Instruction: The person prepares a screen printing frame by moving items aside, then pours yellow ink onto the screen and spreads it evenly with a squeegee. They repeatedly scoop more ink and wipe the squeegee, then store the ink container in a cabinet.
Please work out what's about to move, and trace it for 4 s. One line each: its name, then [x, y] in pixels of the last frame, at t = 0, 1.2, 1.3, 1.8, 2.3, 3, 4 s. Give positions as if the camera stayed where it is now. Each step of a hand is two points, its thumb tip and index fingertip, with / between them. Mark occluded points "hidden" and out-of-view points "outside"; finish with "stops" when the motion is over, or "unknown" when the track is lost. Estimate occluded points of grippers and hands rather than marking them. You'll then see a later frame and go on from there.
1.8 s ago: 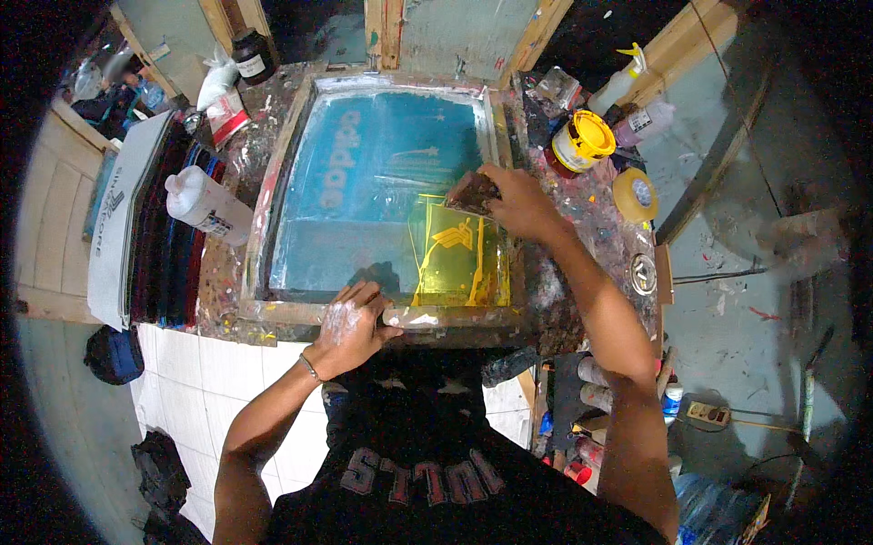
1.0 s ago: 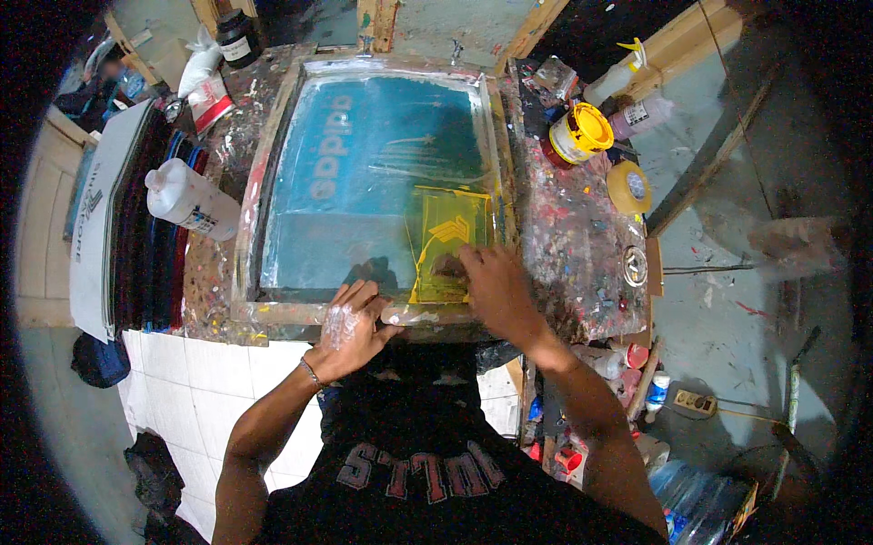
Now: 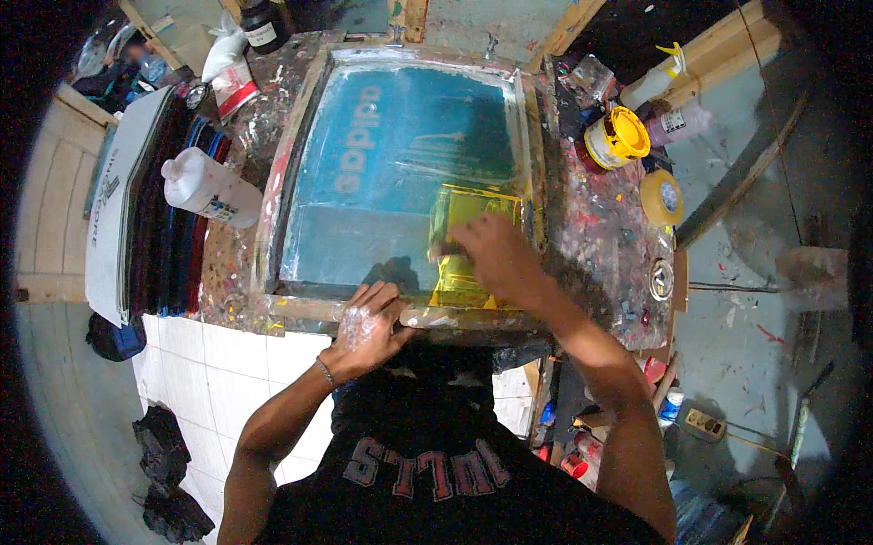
small wooden squeegee: [450, 247] [469, 272] [475, 228] [491, 251] [483, 259] [450, 275] [645, 163]
wooden screen printing frame with blue mesh: [405, 187] [405, 185] [406, 185] [405, 186] [404, 184] [405, 187] [423, 173]
left hand: [408, 331]/[402, 308] [407, 331]/[402, 307] [406, 330]/[402, 307] [410, 330]/[405, 306] [412, 331]/[406, 304] [408, 329]/[397, 309] [425, 285]/[415, 261]
right hand: [473, 254]/[457, 235] [493, 275]/[477, 250] [501, 240]/[486, 214] [505, 273]/[509, 242] [488, 269]/[500, 247] [460, 288]/[448, 264] [655, 164]/[648, 157]

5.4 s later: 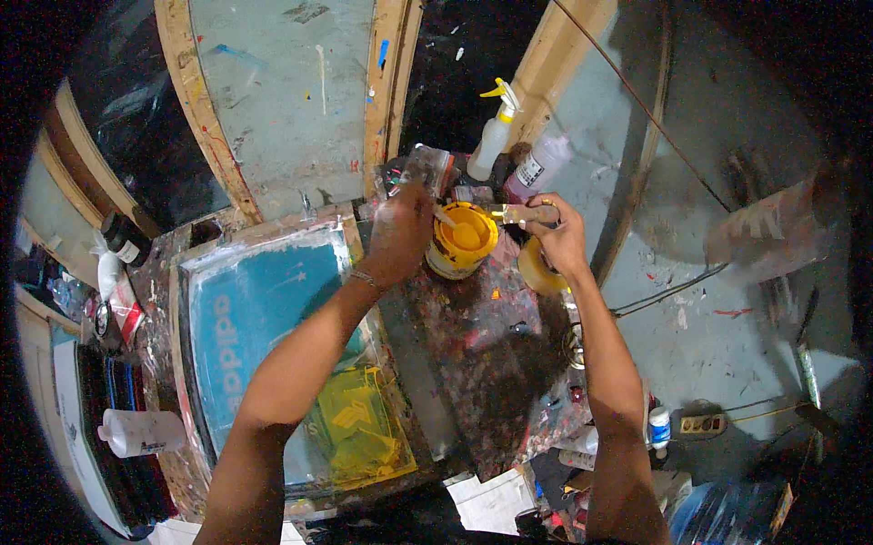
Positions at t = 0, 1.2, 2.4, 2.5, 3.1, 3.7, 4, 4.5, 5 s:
small wooden squeegee: [525, 215] [503, 213] [502, 209] [503, 209] [542, 206] [474, 273] [400, 311] [394, 377] [472, 426]
dark blue rag: hidden hidden hidden hidden hidden [561, 261] [557, 259] [553, 258] [595, 386]
left hand: [428, 201]/[423, 202] [387, 234]/[386, 237] [387, 234]/[389, 239] [387, 234]/[389, 239] [436, 209]/[428, 212] [458, 307]/[463, 294] [393, 335]/[401, 319] [385, 397]/[392, 385] [457, 445]/[453, 423]
right hand: [526, 225]/[532, 206] [517, 222]/[520, 207] [525, 221]/[522, 206] [526, 219]/[523, 205] [543, 224]/[550, 213] [483, 302]/[487, 281] [518, 256]/[517, 251] [538, 215]/[536, 218] [615, 351]/[611, 349]

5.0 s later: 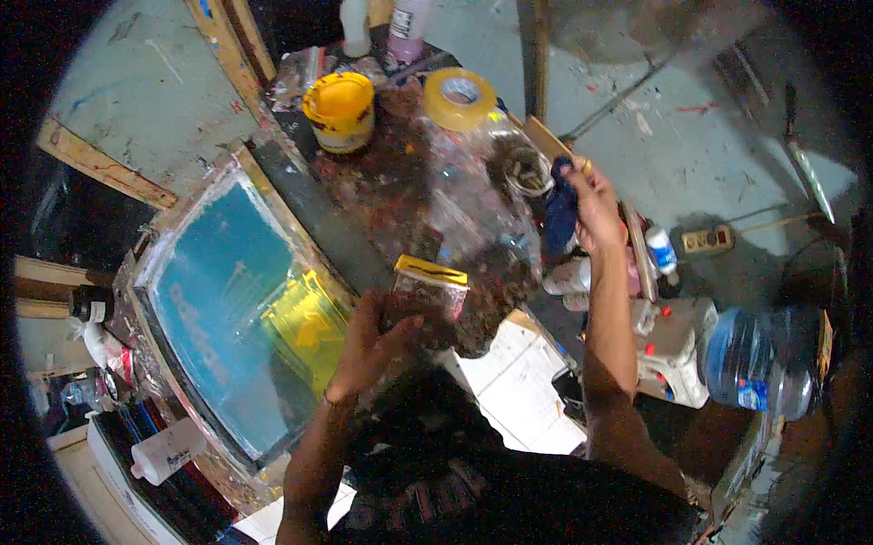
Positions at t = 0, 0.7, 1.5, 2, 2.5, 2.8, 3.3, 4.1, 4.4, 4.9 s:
small wooden squeegee: [426, 294] [496, 319] stops
dark blue rag: [561, 211] [553, 326] [516, 324] [522, 336] [519, 321] [517, 319] [526, 311] [529, 335] [513, 331] [514, 327]
left hand: [415, 320]/[406, 298] [483, 294]/[486, 283] stops
right hand: [564, 164]/[559, 163] [559, 325]/[556, 320] [510, 345]/[507, 334] [519, 327]/[518, 324] [518, 332]/[522, 313] [514, 328]/[521, 308] [531, 321]/[528, 309] [529, 340]/[521, 329] [518, 334]/[514, 319] [519, 328]/[513, 315]

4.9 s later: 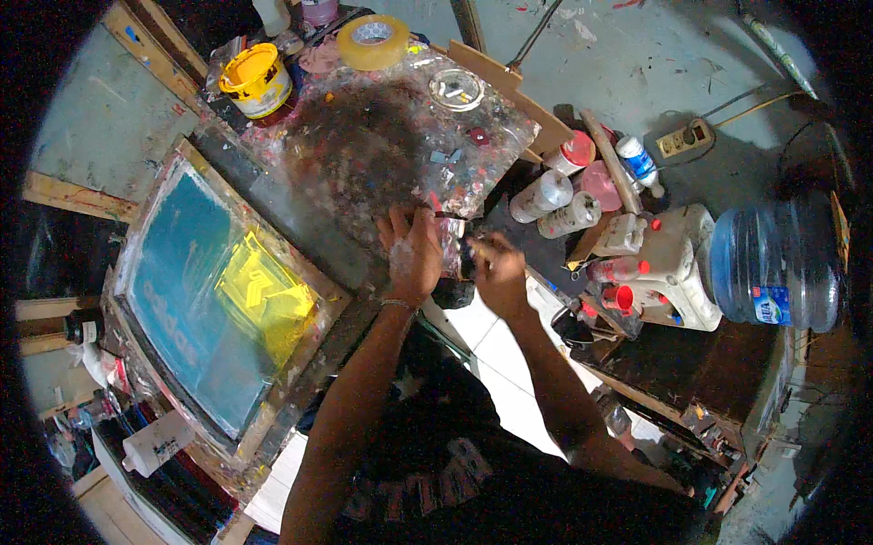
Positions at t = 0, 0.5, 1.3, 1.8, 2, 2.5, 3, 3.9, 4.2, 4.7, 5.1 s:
small wooden squeegee: [447, 248] [455, 245] [443, 242] [444, 240] [445, 239] [445, 240] [450, 233] [433, 210] hidden hidden hidden
dark blue rag: [469, 253] [509, 277] [519, 261] [460, 226] [460, 263] [467, 248] [509, 266] [521, 229] [296, 374] [303, 417] [292, 404]
left hand: [430, 223]/[426, 212] [450, 228]/[438, 200] [433, 214]/[431, 207] [422, 211]/[421, 200] [424, 208]/[421, 199] [423, 211]/[422, 207] [428, 205]/[422, 201] [459, 244]/[413, 189] [427, 389]/[396, 358] [387, 483]/[376, 470] [377, 478]/[374, 467]
right hand: [478, 254]/[467, 241] [521, 272]/[511, 260] [531, 258]/[527, 244] [473, 230]/[463, 218] [474, 264]/[463, 254] [477, 251]/[465, 240] [522, 267]/[515, 250] [540, 225]/[538, 212] [304, 385]/[288, 370] [296, 421]/[301, 416] [310, 395]/[316, 390]

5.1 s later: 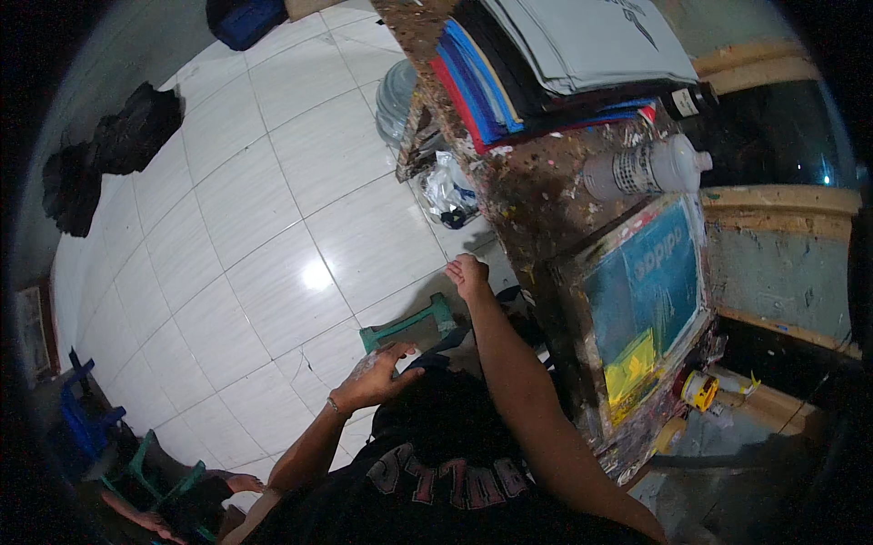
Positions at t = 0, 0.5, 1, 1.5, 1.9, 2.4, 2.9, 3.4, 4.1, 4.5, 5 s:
yellow ink tub: [697, 390] [697, 390] [692, 377] [692, 388] [719, 396] [728, 466] outside outside [281, 455] [271, 441] [276, 451]
wooden screen printing frame with blue mesh: [638, 305] [638, 305] [634, 294] [611, 285] [609, 283] [653, 292] [653, 292] [653, 292] hidden hidden hidden
left hand: [422, 375]/[411, 352] [449, 356]/[448, 343] [550, 353]/[582, 324] [531, 342]/[552, 329] [541, 350]/[561, 332] [679, 405]/[737, 382] [466, 529]/[502, 525] [278, 541]/[322, 544] [339, 444]/[351, 450] [310, 452]/[329, 477] [304, 450]/[324, 469]
right hand: [458, 253]/[454, 255] [544, 381]/[546, 361] [674, 375]/[689, 387] [676, 381]/[688, 394] [700, 383]/[704, 392] [711, 451]/[705, 467] outside outside [282, 432]/[275, 443] [274, 416]/[268, 431] [285, 502]/[287, 510]

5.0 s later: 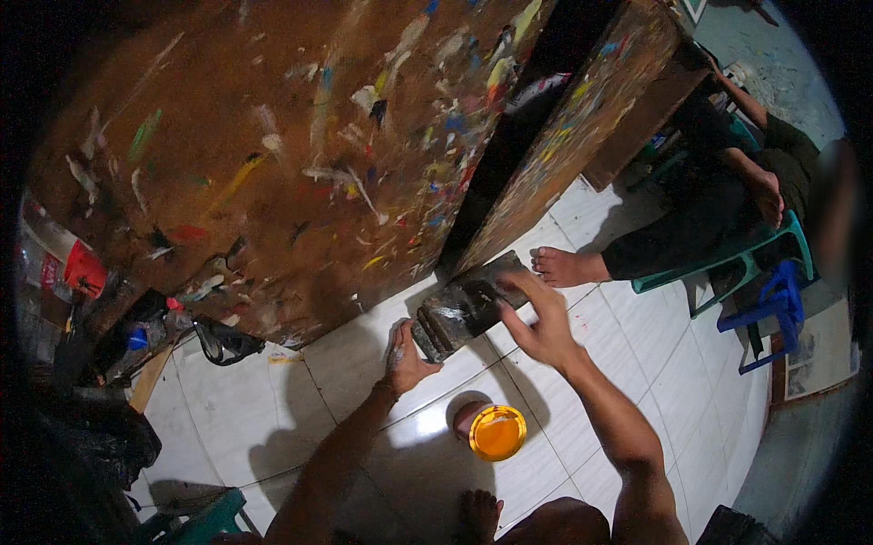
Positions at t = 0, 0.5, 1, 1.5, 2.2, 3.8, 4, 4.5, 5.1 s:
dark paint-stained brick: [473, 301] [479, 320] [482, 318] [487, 308] [483, 314] [263, 423] stops
grey concrete brick: [427, 345] [448, 368] [456, 366] [458, 345] stops
paint-splattered wooden cabinet door: [327, 163] [324, 182] [316, 196] [332, 231] stops
left hand: [440, 364]/[409, 319] [470, 379]/[426, 349] [474, 378]/[436, 355] [425, 329]/[429, 316] [474, 322]/[471, 319] [274, 449]/[281, 438] [275, 450]/[278, 438] [286, 460]/[284, 445] [202, 444]/[204, 411]
right hand: [509, 311]/[509, 283] [414, 226]/[459, 183] [435, 235]/[474, 199] [544, 285]/[539, 286] [495, 309]/[478, 311] [269, 429]/[276, 419] [272, 436]/[281, 419] [283, 445]/[293, 419] [445, 357]/[448, 342]

